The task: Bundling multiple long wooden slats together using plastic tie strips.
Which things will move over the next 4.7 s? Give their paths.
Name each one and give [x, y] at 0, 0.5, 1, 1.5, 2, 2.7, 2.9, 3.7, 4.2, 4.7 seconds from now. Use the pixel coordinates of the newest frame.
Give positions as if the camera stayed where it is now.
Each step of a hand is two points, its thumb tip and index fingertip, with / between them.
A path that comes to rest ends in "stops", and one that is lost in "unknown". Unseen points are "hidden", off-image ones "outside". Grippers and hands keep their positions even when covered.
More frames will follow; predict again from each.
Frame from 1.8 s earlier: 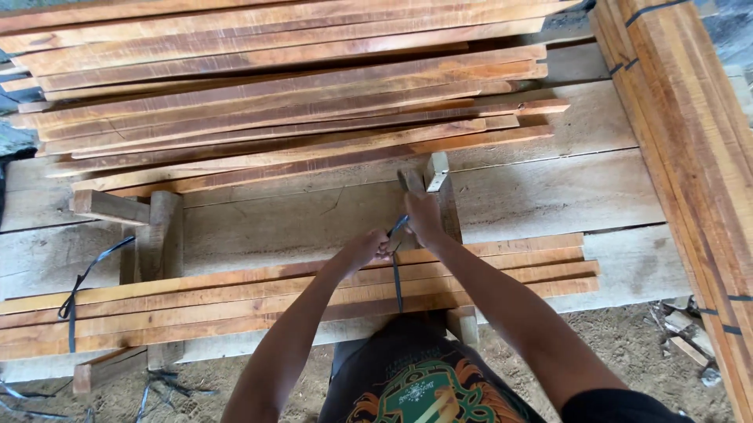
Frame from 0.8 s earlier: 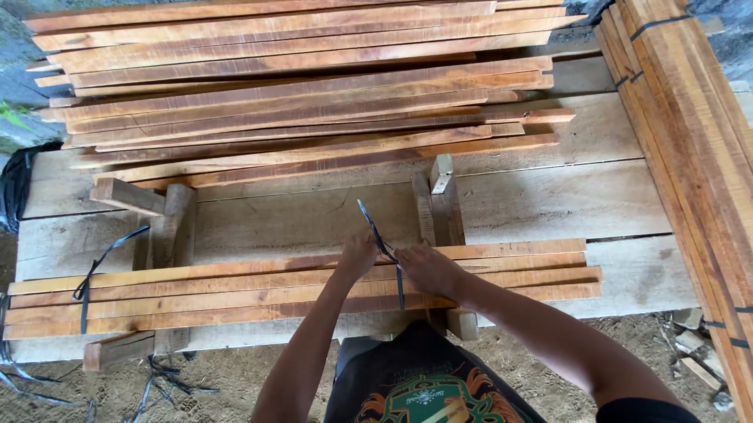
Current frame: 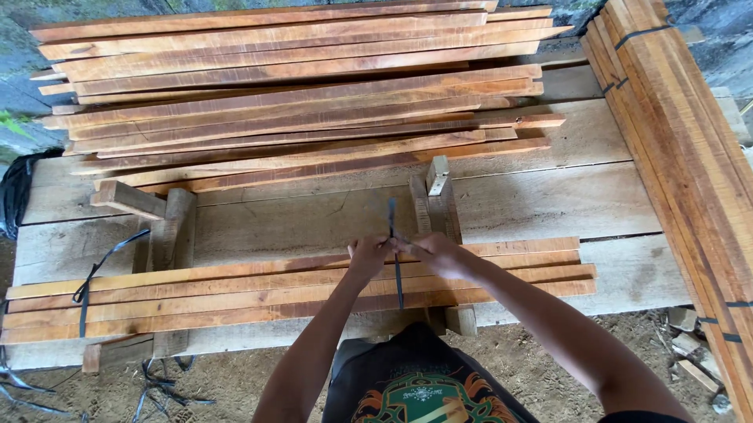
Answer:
left hand: [396, 238]/[393, 253] [398, 251]/[394, 246] [399, 248]/[393, 247] [397, 253]/[395, 247] [395, 250]/[381, 243] [390, 251]/[380, 251] [391, 249]/[378, 252] [390, 251]/[383, 247] [397, 250]/[389, 245] [387, 246]/[386, 250]
right hand: [407, 251]/[415, 269] [380, 210]/[379, 222] [399, 253]/[398, 242] [400, 250]/[400, 248] [394, 246]/[408, 253] [399, 249]/[407, 252] [397, 248]/[408, 252] [398, 246]/[401, 246] [400, 238]/[399, 241] [387, 226]/[395, 227]

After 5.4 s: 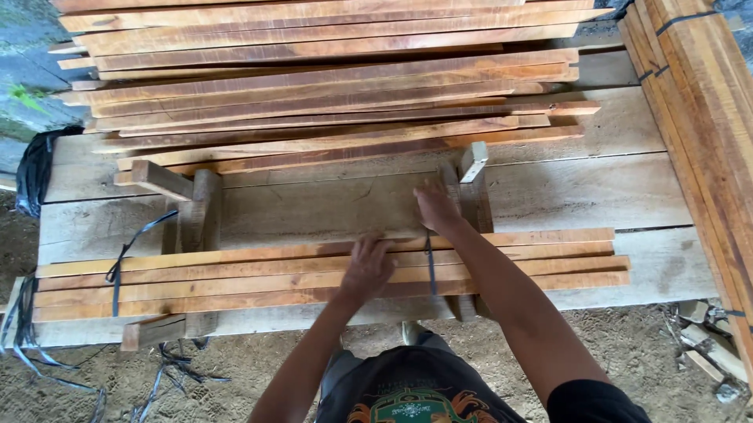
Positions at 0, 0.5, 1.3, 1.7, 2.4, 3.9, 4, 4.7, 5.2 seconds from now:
bundle of wooden slats: [332, 274] [345, 267] [335, 247] [340, 226] [343, 199] [339, 227] [342, 220] [337, 221] [347, 213]
black plastic tie strip: [428, 244] [422, 247] [419, 226] [419, 226] [419, 226] hidden [431, 205] [420, 193] [433, 206]
left hand: [396, 261]/[392, 252] [236, 272]/[231, 247] [217, 278]/[248, 245] [240, 252]/[225, 221] [255, 220]/[239, 192] [258, 244]/[250, 203] [257, 237]/[250, 198] [252, 222]/[249, 191] [252, 236]/[270, 210]
right hand: [416, 206]/[419, 201] [374, 266]/[388, 240] [410, 271]/[394, 237] [398, 241]/[408, 216] [404, 211]/[414, 184] [381, 223]/[396, 193] [379, 218]/[394, 189] [377, 207]/[387, 185] [399, 233]/[372, 195]

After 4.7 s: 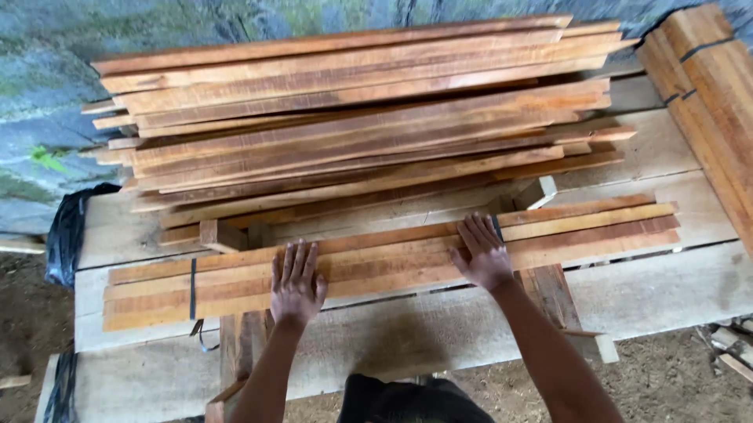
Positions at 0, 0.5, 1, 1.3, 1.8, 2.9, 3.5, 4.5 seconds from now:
bundle of wooden slats: [392, 258] [398, 256] [407, 289] [403, 276] [398, 254] [402, 305] [398, 279] [402, 257]
black plastic tie strip: [497, 228] [504, 239] [561, 258] [547, 244] [543, 226] [539, 258] [505, 248] [499, 226]
left hand: [322, 272]/[317, 240] [314, 285]/[339, 258] [312, 321]/[333, 284] [324, 305]/[316, 276] [316, 284]/[304, 256] [331, 323]/[318, 290] [334, 292]/[320, 267] [345, 305]/[343, 305]
right hand: [450, 246]/[459, 222] [464, 267]/[442, 233] [488, 296]/[462, 265] [470, 284]/[470, 249] [469, 260]/[474, 230] [460, 302]/[471, 268] [440, 262]/[452, 234] [435, 230]/[450, 217]

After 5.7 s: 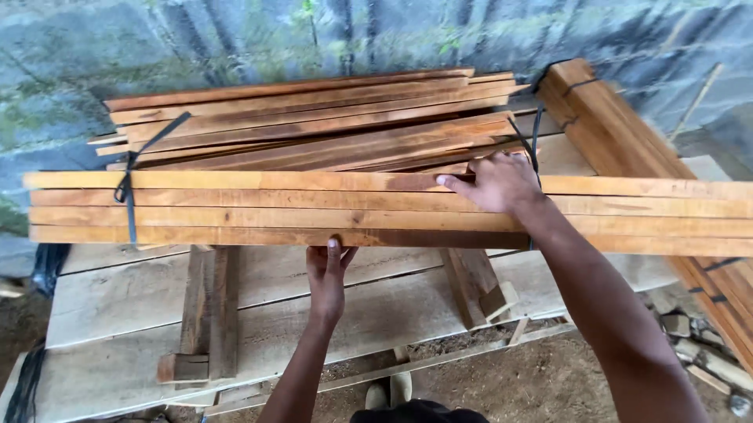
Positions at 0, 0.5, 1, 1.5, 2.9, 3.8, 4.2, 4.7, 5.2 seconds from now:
bundle of wooden slats: [406, 210] [486, 210] [691, 202] [738, 223] [741, 205] [740, 205] [738, 205] outside [620, 103]
black plastic tie strip: [534, 170] [669, 214] outside outside outside outside outside outside outside
left hand: [332, 239]/[334, 236] [408, 222]/[394, 201] [617, 198]/[590, 181] [671, 188]/[642, 182] [722, 198]/[679, 173] [707, 198]/[672, 174] [711, 200]/[686, 171] [701, 224]/[698, 204] [655, 202]/[644, 179]
right hand: [442, 176]/[471, 171] [561, 193]/[583, 212] outside outside [724, 235]/[752, 192] [734, 230]/[750, 184] [729, 233]/[750, 190] [713, 243]/[751, 210] [678, 217]/[691, 186]

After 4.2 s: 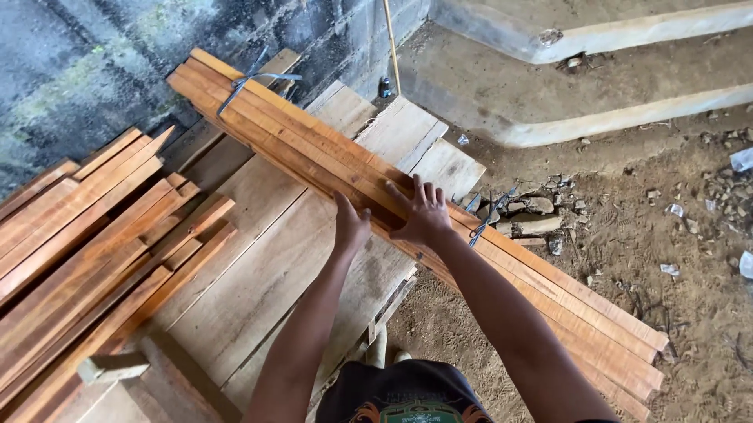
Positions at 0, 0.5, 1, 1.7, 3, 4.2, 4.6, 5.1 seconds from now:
bundle of wooden slats: [388, 202] [405, 206] [326, 57] stops
black plastic tie strip: [485, 222] [224, 97] stops
left hand: [367, 211]/[335, 189] [353, 265]/[346, 238] [242, 345]/[226, 315] outside outside outside outside outside
right hand: [393, 239]/[388, 183] [390, 254]/[394, 209] [286, 330]/[286, 275] outside outside outside outside outside

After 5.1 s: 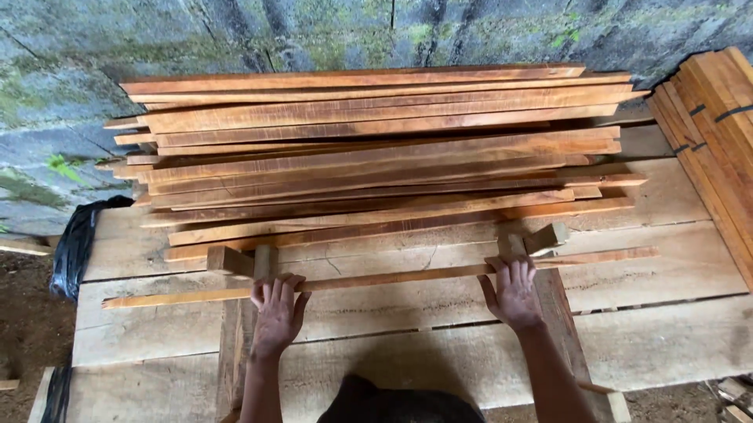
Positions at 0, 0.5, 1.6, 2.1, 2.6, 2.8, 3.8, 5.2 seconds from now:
single wooden slat: [388, 277] [388, 273] [391, 291] [390, 294] [392, 307] [392, 308] [391, 318] [395, 353]
left hand: [309, 293]/[299, 277] [319, 286]/[315, 263] [321, 300]/[313, 284] [311, 303]/[310, 301] [315, 323]/[314, 322] [312, 318]/[310, 302] [319, 328]/[317, 323] [318, 360]/[313, 346]
right hand: [481, 277]/[491, 258] [467, 280]/[472, 259] [471, 288]/[479, 271] [481, 292]/[482, 278] [485, 307]/[488, 299] [483, 303]/[484, 286] [480, 312]/[478, 306] [489, 348]/[491, 335]

